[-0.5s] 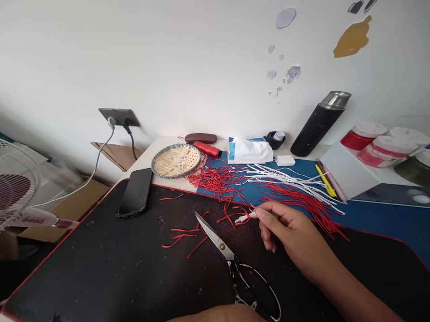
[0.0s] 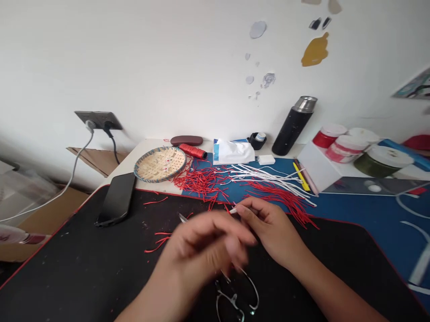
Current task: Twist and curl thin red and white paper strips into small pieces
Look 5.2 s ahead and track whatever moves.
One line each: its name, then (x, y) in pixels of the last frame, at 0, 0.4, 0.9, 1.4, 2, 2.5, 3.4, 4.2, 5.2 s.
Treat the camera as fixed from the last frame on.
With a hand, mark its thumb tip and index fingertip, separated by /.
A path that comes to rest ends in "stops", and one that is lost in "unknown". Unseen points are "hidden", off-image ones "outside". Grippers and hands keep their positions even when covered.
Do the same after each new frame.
small white paper strip bundle with red tie: (233, 210) (234, 212) (241, 233) (232, 211) (230, 214) (227, 213) (228, 213) (235, 213) (235, 212)
right hand: (236, 205)/(237, 218) (238, 206)/(236, 214) (235, 212)/(232, 216) (232, 217)/(234, 226) (233, 219)/(246, 236) (231, 220)/(244, 237) (235, 206)/(232, 213) (234, 212)/(229, 214) (236, 209)/(233, 215)

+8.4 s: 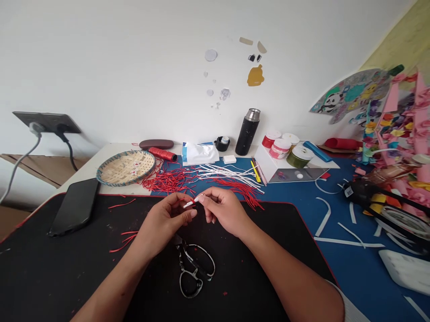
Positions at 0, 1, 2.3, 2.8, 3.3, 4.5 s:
left hand: (199, 211)/(193, 203) (195, 202)/(191, 212) (197, 204)/(195, 210) (197, 204)/(192, 212) (195, 202)/(192, 211) (188, 198)/(188, 202)

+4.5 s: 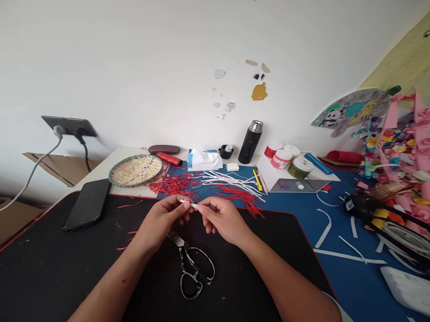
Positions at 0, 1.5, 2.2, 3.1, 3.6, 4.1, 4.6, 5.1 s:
right hand: (197, 206)/(197, 211) (195, 209)/(198, 216) (194, 209)/(196, 215) (194, 209)/(196, 212) (197, 209)/(198, 213) (197, 213)/(199, 216) (196, 213)/(199, 216) (195, 215)/(200, 221)

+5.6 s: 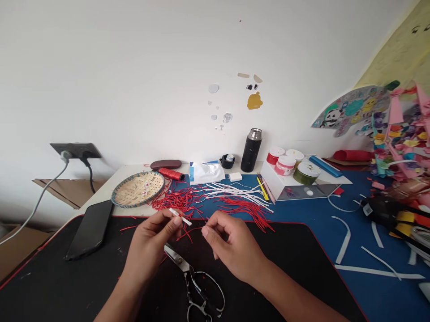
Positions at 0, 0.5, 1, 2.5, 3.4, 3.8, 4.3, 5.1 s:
small white paper strip bundle with red tie: (180, 216) (168, 210) (172, 215) (185, 217) stops
pink tweezers: hidden (218, 225) (207, 222) (202, 226) (204, 221) (202, 225) (206, 227) (215, 220)
left hand: (184, 218)/(181, 221) (172, 211)/(169, 217) (175, 216)/(172, 222) (189, 216)/(187, 219) (189, 217)/(187, 218) (191, 218)/(188, 220) (186, 213)/(182, 214) (188, 214)/(185, 217)
right hand: (202, 228)/(206, 237) (209, 224)/(201, 214) (204, 233)/(194, 210) (209, 226)/(200, 221) (205, 225)/(198, 223) (204, 226)/(200, 240) (199, 230)/(195, 217) (205, 225)/(202, 224)

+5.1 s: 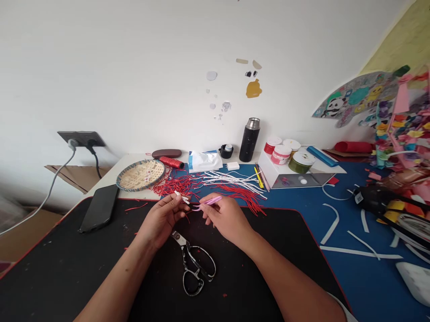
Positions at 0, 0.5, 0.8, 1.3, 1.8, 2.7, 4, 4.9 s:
small white paper strip bundle with red tie: (182, 197) (179, 198) (179, 201) (181, 201) (186, 205) (188, 209) (191, 216) (193, 212)
pink tweezers: (210, 202) (208, 212) (208, 211) (214, 200) (208, 208) (207, 215) (206, 205) (204, 202)
left hand: (185, 196)/(182, 199) (180, 195)/(183, 198) (179, 198)/(183, 200) (183, 199)/(186, 201) (188, 204)/(190, 206) (191, 209)/(190, 213) (194, 215)/(194, 216) (200, 219)/(197, 215)
right hand: (201, 206)/(198, 206) (201, 218)/(202, 217) (200, 217)/(201, 216) (201, 202)/(197, 201) (197, 210)/(191, 207) (194, 215)/(185, 214) (192, 214)/(199, 222) (193, 211)/(204, 222)

